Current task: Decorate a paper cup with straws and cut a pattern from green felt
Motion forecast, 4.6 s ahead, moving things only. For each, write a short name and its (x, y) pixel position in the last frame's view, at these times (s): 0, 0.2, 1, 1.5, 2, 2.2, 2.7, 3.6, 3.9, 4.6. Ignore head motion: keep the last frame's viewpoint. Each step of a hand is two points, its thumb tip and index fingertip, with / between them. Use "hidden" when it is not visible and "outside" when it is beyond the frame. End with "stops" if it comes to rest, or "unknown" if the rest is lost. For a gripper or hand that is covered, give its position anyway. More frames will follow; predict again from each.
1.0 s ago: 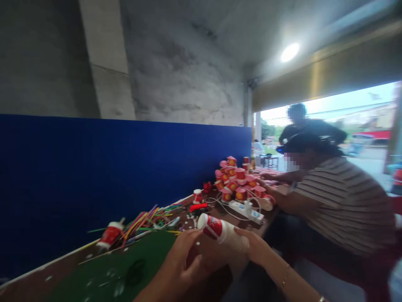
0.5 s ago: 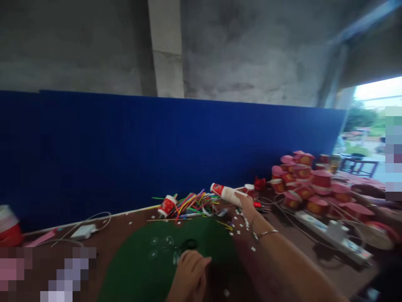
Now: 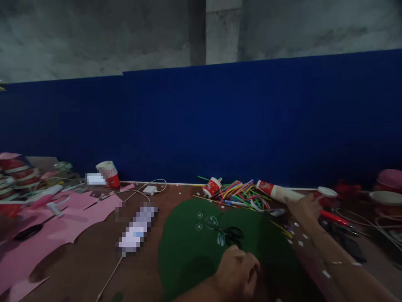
black-handled scissors: (230, 234) (230, 234) (234, 224) (241, 219) stops
left hand: (252, 271)/(259, 269) (253, 272)/(254, 275) (164, 253)/(166, 233) (174, 240)/(171, 222) (171, 226)/(165, 215) (172, 221)/(165, 211) (172, 223)/(164, 212) (173, 219)/(165, 209) (171, 225)/(163, 214) (173, 219)/(165, 209)
right hand: (288, 191)/(299, 189) (256, 207)/(253, 203) (235, 230)/(233, 220) (239, 224)/(240, 211) stops

